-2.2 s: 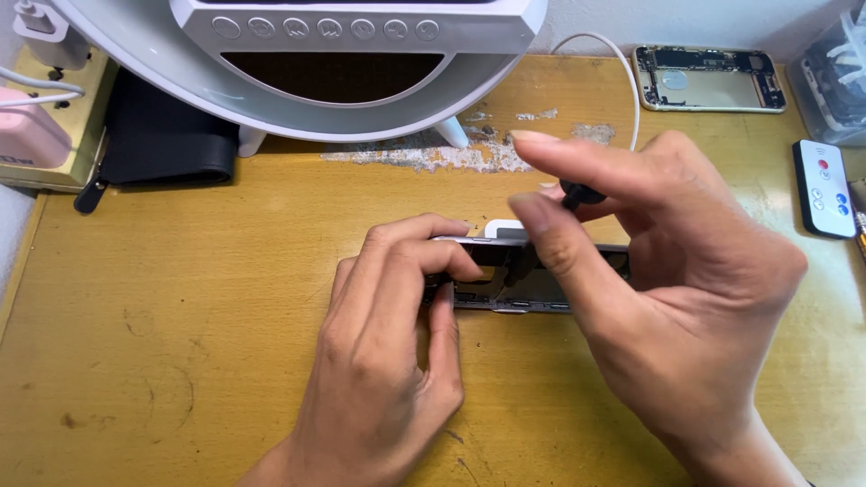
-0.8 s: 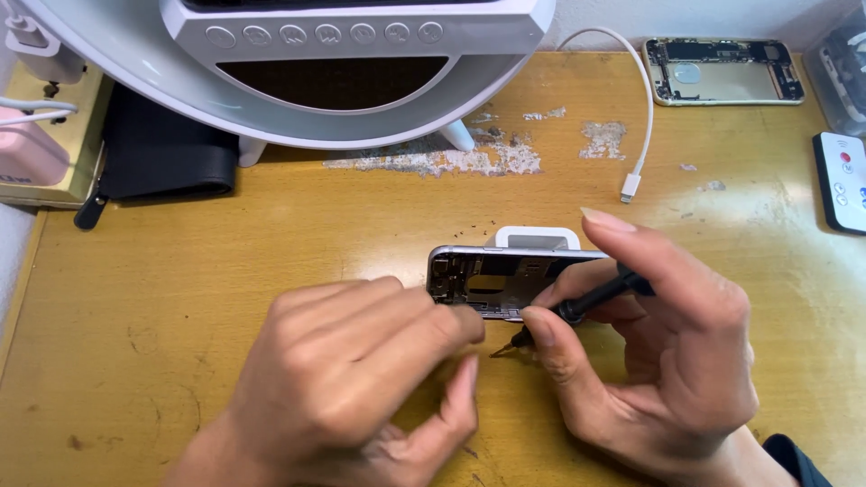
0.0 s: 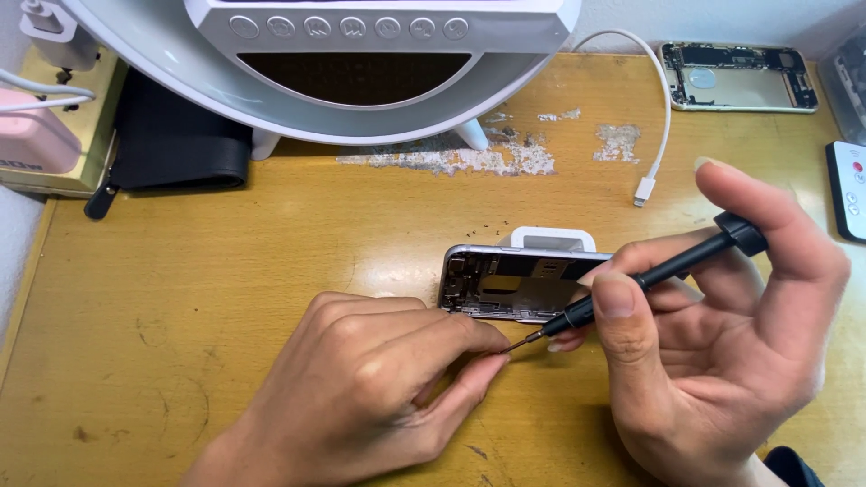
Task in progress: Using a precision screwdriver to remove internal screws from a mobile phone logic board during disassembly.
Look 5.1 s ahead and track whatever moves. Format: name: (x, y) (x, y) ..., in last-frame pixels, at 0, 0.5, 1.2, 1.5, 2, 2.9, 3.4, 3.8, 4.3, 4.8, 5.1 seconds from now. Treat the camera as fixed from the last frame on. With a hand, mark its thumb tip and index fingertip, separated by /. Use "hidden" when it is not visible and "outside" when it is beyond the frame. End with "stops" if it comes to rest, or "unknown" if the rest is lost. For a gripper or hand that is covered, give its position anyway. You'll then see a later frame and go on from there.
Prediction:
black precision screwdriver: (641, 281) (649, 300) (646, 304) (646, 302) (616, 280) (582, 276) (552, 222) (545, 213) (528, 235) (621, 201) (672, 182)
opened silver phone chassis with logic board: (539, 285) (539, 285) (539, 285) (539, 285) (536, 279) (533, 278) (519, 283) (519, 281) (525, 284) (566, 225) (503, 128)
left hand: (495, 347)/(491, 354) (491, 348)/(484, 358) (494, 349)/(479, 361) (521, 369)/(482, 336) (459, 276)/(435, 237) (458, 265)/(450, 238) (456, 265)/(452, 238) (455, 262)/(450, 240) (459, 273)/(453, 239) (410, 246)/(412, 219) (356, 193)/(370, 179)
right hand: (607, 266)/(720, 185) (604, 282)/(736, 212) (598, 288)/(738, 227) (598, 288)/(743, 221) (542, 274)/(690, 231) (517, 286)/(634, 220) (551, 213)/(555, 142) (503, 216)/(533, 137) (538, 216)/(551, 138) unknown

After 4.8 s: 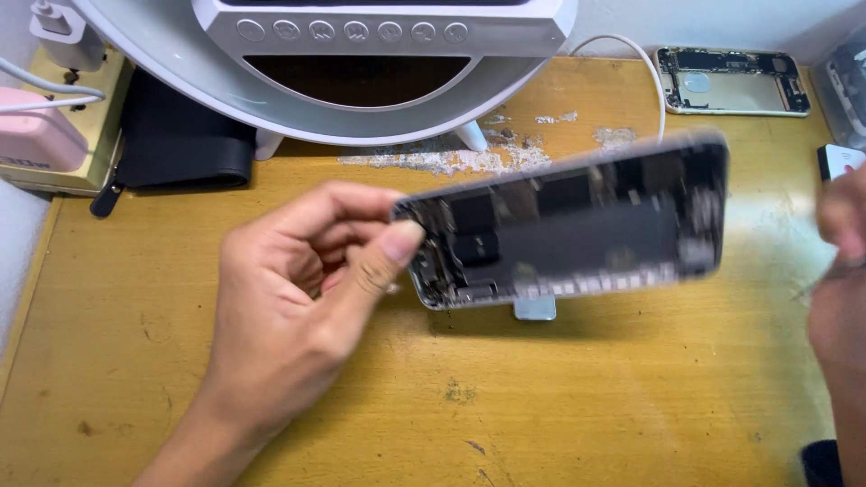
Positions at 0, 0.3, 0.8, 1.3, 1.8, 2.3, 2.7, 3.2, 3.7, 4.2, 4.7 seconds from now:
black precision screwdriver: (620, 202) (670, 184) (865, 230) (770, 236) (670, 242) (636, 224) (646, 207) (557, 273) (565, 290) (574, 282) (608, 259)
opened silver phone chassis with logic board: (566, 225) (505, 130) (531, 177) (552, 264) (569, 313) (571, 296) (567, 293) (561, 297) stops
white plastic phone stand: (534, 303) (534, 303) (708, 258) (792, 241) stops
left hand: (413, 245)/(415, 218) (361, 192)/(374, 179) (404, 217)/(411, 196) (459, 268)/(460, 239) (490, 299)/(496, 283) (445, 301)/(482, 262) (429, 303)/(477, 265) (389, 280)/(450, 253) (380, 272)/(438, 260) (426, 307)/(453, 300) (470, 322)/(466, 314)

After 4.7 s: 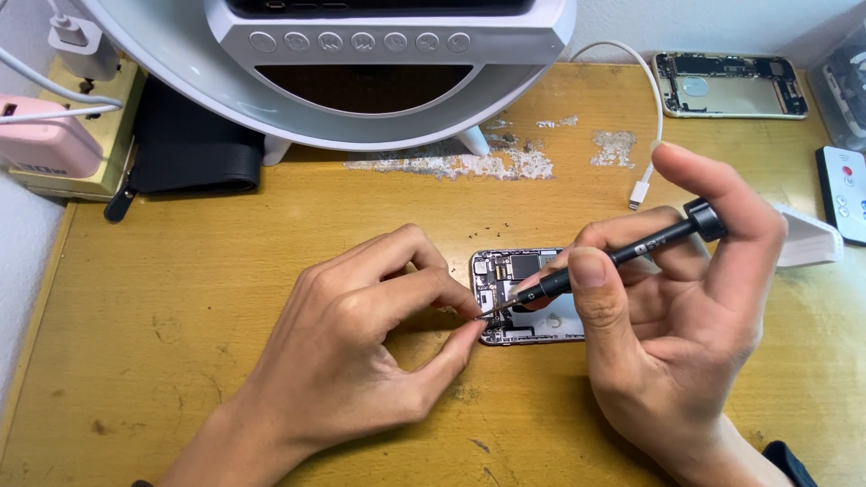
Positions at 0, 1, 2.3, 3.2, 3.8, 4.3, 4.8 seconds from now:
black precision screwdriver: (609, 260) (623, 289) hidden (561, 327) (604, 276) stops
left hand: (474, 322)/(471, 314) (500, 353)/(482, 300) (489, 340)/(474, 311) (480, 345)/(485, 303) (480, 326)/(476, 317) (484, 326)/(476, 319) (486, 329)/(474, 323)
right hand: (582, 250)/(671, 163) (576, 278)/(686, 214) (499, 332)/(528, 296) (489, 334)/(574, 260) (557, 275)/(652, 181) (558, 275)/(654, 182) (561, 270)/(656, 188)

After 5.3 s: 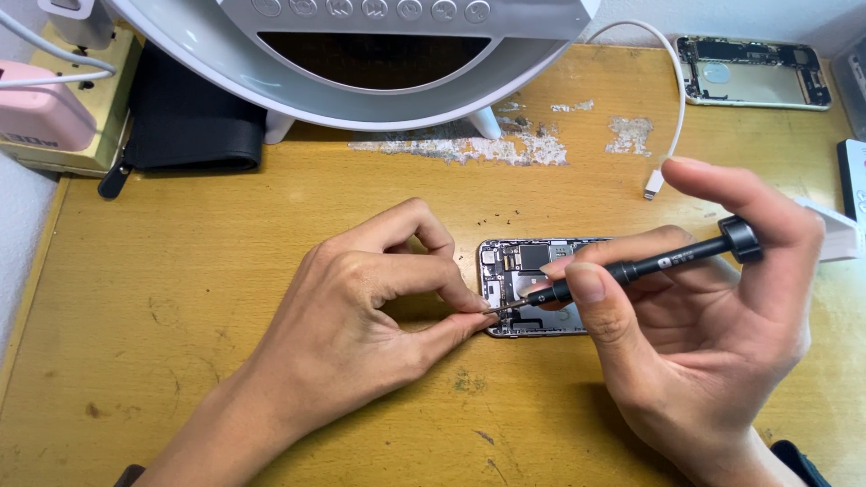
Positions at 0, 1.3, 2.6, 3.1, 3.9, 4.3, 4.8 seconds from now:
black precision screwdriver: (633, 271) (633, 278) (614, 297) (576, 311) (597, 312) (611, 310) (627, 297)
left hand: (489, 315)/(476, 315) (492, 321)/(470, 312) (495, 337)/(465, 323) (494, 334)/(463, 321) (496, 338)/(465, 324) (498, 341)/(472, 323) (494, 332)/(483, 315)
right hand: (580, 262)/(686, 182) (573, 265)/(692, 201) (546, 287)/(659, 233) (519, 312)/(579, 241) (530, 297)/(635, 238) (533, 299)/(666, 235) (562, 281)/(694, 219)

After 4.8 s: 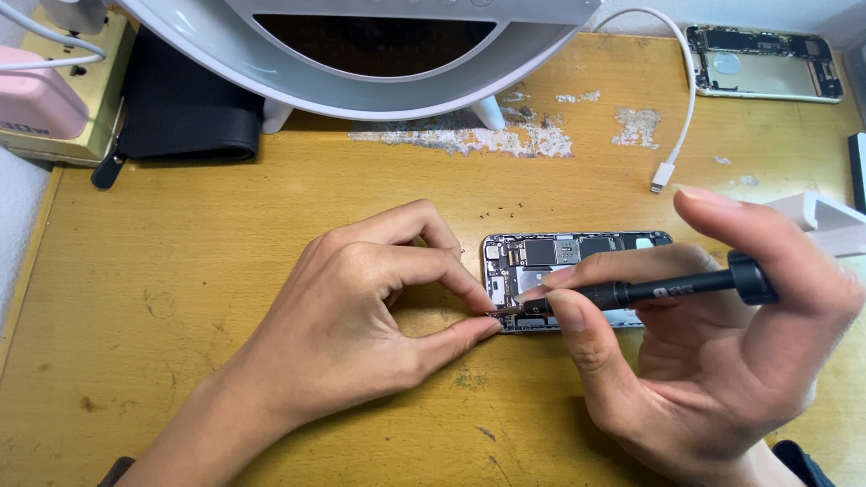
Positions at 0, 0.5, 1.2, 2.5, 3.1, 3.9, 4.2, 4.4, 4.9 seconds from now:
black precision screwdriver: (636, 292) (645, 296) (648, 297) (607, 294) (576, 311) (626, 262) (629, 268) (632, 273) (628, 276)
left hand: (497, 327)/(486, 310) (495, 324)/(487, 309) (500, 334)/(493, 291) (501, 335)/(488, 299) (503, 330)/(497, 278) (488, 298)/(474, 292) (482, 299)/(476, 290) stops
right hand: (568, 276)/(708, 212) (569, 277)/(717, 217) (579, 280)/(727, 222) (531, 293)/(611, 246) (502, 313)/(589, 271) (570, 256)/(689, 202) (572, 256)/(695, 209) (575, 260)/(692, 217) (569, 264)/(689, 226)

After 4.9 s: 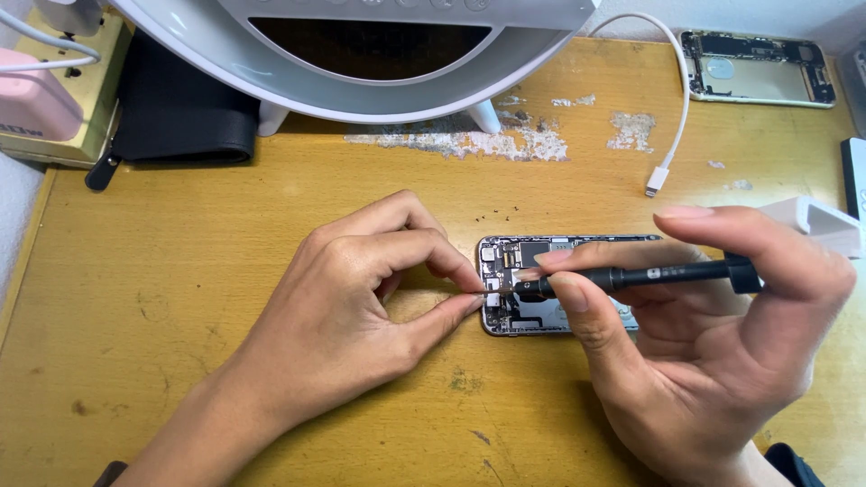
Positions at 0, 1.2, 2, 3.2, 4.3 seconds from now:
black precision screwdriver: (625, 277) (638, 277) (611, 293) (573, 300) (618, 307)
left hand: (483, 301)/(478, 289) (495, 331)/(488, 274) (499, 337)/(490, 283) (498, 333)/(494, 281) (485, 309)/(476, 294)
right hand: (566, 265)/(685, 227) (584, 275)/(743, 197) (543, 302)/(673, 245) (505, 317)/(584, 258) (559, 291)/(684, 263)

